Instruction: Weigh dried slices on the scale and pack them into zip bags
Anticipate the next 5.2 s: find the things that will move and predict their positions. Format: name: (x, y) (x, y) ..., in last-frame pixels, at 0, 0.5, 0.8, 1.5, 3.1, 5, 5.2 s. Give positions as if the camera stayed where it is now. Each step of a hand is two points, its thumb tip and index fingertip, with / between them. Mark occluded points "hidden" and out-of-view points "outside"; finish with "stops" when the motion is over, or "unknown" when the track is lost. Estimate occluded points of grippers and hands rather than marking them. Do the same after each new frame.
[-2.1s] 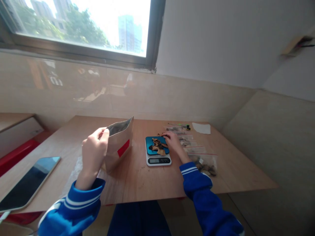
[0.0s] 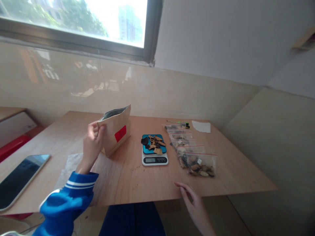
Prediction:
clear zip bag: (71, 168) (71, 168) (77, 168) (98, 197) (99, 206) (116, 149) (117, 152)
bunch of dried slices: (154, 144) (154, 144) (154, 144) (154, 144) (149, 142) (127, 150) (127, 152)
left hand: (103, 127)/(100, 124) (88, 157)/(85, 152) (91, 170)/(92, 166) (102, 190)/(104, 187) (105, 176)/(106, 175) (112, 131)/(112, 134) (112, 133)/(111, 136)
right hand: (181, 186)/(175, 183) (164, 151)/(161, 147) (170, 158)/(167, 155) (121, 181)/(122, 174) (152, 143)/(148, 139) (149, 145)/(145, 145) (149, 145)/(146, 145)

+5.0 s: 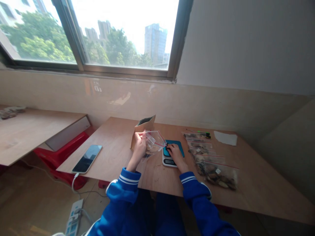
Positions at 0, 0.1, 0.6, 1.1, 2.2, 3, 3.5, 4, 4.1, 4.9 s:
clear zip bag: (154, 144) (154, 145) (155, 153) (151, 157) (160, 163) (165, 170) (163, 168) (165, 165) (165, 165) (163, 167)
bunch of dried slices: (154, 148) (154, 150) (155, 158) (152, 157) (160, 167) (166, 174) (164, 171) (165, 167) (166, 167) (165, 170)
left hand: (146, 133)/(144, 136) (145, 135)/(144, 137) (147, 144)/(146, 145) (140, 146)/(140, 148) (144, 153)/(144, 153) (148, 156)/(148, 156) (149, 156)/(149, 159) (150, 158)/(150, 159) (150, 157)/(149, 159) (154, 158)/(153, 159)
right hand: (169, 149)/(166, 148) (169, 149)/(166, 149) (171, 137)/(170, 136) (156, 141)/(150, 138) (175, 157)/(175, 157) (187, 160)/(183, 161) (177, 158)/(175, 159) (179, 159)/(178, 160) (180, 159)/(179, 160) (174, 160)/(172, 161)

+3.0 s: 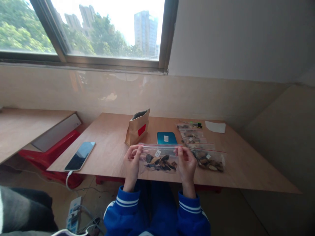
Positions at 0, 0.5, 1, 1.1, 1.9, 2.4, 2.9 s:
bunch of dried slices: (160, 163) (158, 160) (159, 156) (159, 156) (159, 159) (157, 163) (156, 163)
left hand: (141, 147)/(142, 148) (142, 147)/(143, 151) (143, 149)/(144, 150) (143, 148)/(143, 150) (147, 149)/(147, 150) (147, 150)/(148, 151) (150, 153)/(149, 154)
right hand: (179, 148)/(176, 149) (170, 147)/(168, 148) (172, 148)/(171, 149) (173, 147)/(172, 149) (167, 149)/(166, 150) (165, 150)/(161, 147) (161, 152)/(161, 155)

